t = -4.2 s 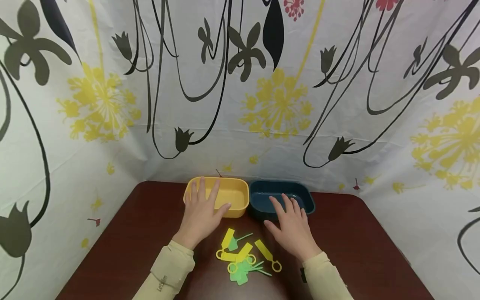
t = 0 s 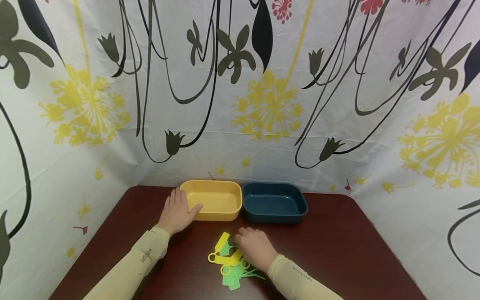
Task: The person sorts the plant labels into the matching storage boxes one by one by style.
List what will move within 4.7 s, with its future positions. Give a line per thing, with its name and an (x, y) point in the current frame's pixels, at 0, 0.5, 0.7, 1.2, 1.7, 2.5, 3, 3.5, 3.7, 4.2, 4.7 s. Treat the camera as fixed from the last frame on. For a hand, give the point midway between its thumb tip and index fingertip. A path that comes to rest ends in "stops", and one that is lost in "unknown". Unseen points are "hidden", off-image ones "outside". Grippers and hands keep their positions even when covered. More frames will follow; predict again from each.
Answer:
green T-shaped plant label: (226, 249) (227, 246) (229, 245) (229, 239) (232, 227) (239, 213) (242, 206) (243, 203) (244, 203) (250, 199) (252, 197)
right hand: (242, 245) (245, 246) (247, 246) (247, 242) (251, 230) (256, 217) (259, 212) (259, 209) (260, 208) (265, 205) (267, 203)

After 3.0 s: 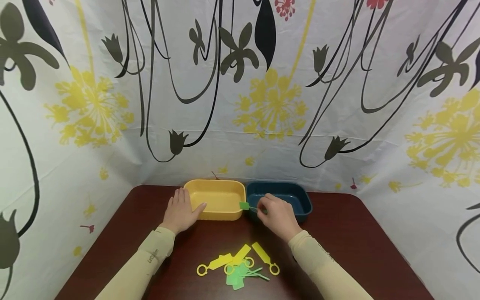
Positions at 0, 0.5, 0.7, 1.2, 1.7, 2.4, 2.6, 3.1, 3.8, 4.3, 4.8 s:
green T-shaped plant label: (245, 206) (247, 203) (247, 202) (253, 199) (256, 196) (258, 200) (258, 201) (259, 203) stops
right hand: (262, 211) (263, 208) (264, 207) (269, 204) (271, 202) (272, 205) (272, 206) (273, 207) (275, 206) (273, 202) (269, 200)

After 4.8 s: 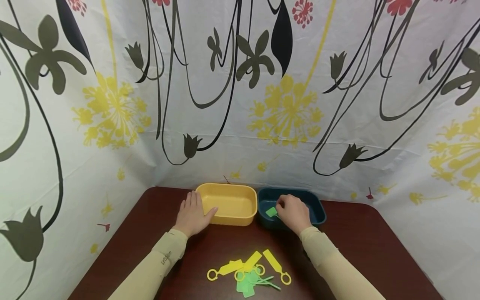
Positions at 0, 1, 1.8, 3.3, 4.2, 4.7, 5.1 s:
right hand: (282, 207) (268, 212) (262, 229) (264, 267) (262, 277) (262, 280) (264, 282)

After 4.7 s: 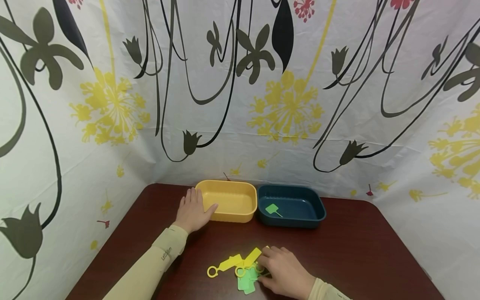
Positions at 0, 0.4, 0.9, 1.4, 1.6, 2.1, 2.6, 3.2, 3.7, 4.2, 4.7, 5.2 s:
green T-shaped plant label: (250, 274) (250, 274) (249, 271) (249, 268) (249, 267) (250, 267) (250, 268) (248, 267) (248, 264) (248, 261) (250, 252) (252, 246)
right hand: (262, 277) (264, 279) (263, 279) (263, 271) (264, 269) (262, 273) (264, 274) (263, 274) (264, 270) (265, 267) (267, 260) (270, 254)

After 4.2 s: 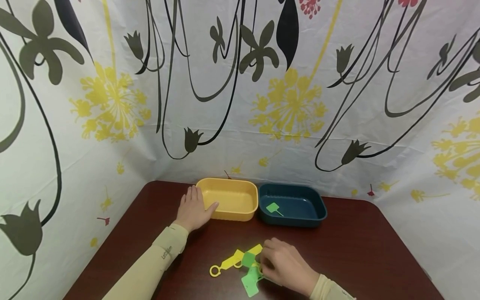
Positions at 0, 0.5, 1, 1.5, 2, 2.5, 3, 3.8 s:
green T-shaped plant label: (249, 260) (251, 252) (253, 245) (255, 239) (257, 231) (261, 224) (263, 218) (268, 207)
right hand: (266, 267) (268, 260) (271, 253) (273, 248) (275, 239) (277, 233) (279, 227) (284, 217)

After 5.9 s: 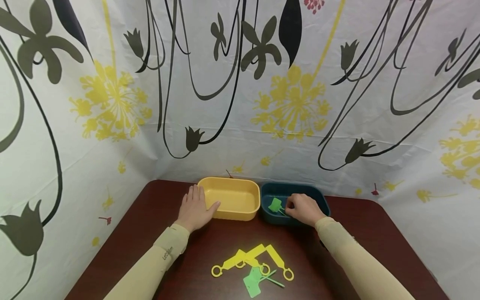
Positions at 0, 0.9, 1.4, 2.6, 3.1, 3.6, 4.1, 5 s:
right hand: (290, 211) (290, 211) (289, 211) (286, 205) (284, 206) (281, 213) (279, 223) (275, 248)

